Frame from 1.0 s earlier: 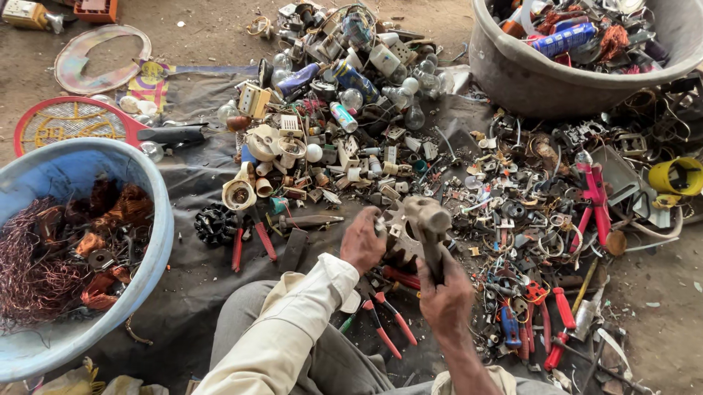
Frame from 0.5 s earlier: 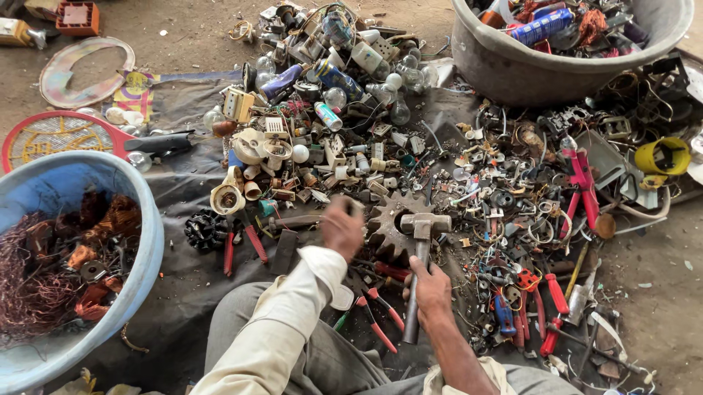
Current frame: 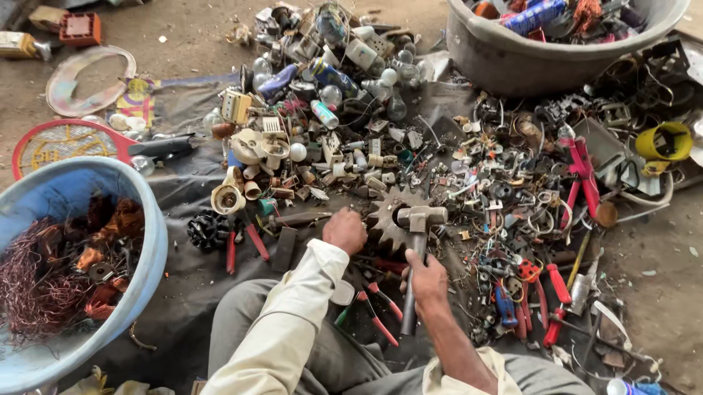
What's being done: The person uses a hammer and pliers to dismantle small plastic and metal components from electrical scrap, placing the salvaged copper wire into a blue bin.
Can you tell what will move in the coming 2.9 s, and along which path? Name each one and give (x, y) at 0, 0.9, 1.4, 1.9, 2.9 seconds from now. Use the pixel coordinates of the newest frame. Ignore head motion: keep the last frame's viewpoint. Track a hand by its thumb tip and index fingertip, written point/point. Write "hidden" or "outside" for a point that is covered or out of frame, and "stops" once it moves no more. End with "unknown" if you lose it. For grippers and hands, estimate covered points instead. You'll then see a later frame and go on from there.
steel hammer: (416, 255) (419, 253) (415, 228) (415, 236) (416, 238)
small white electrical component: (354, 211) (363, 223) (376, 220) (376, 219) (380, 223)
left hand: (357, 226)/(355, 225) (357, 225)/(365, 222) (370, 225)/(367, 213) (375, 232)/(366, 210) (379, 237)/(372, 217)
right hand: (409, 252)/(408, 260) (410, 251)/(408, 259) (405, 253)/(415, 247) (407, 260)/(421, 251) (403, 256)/(416, 248)

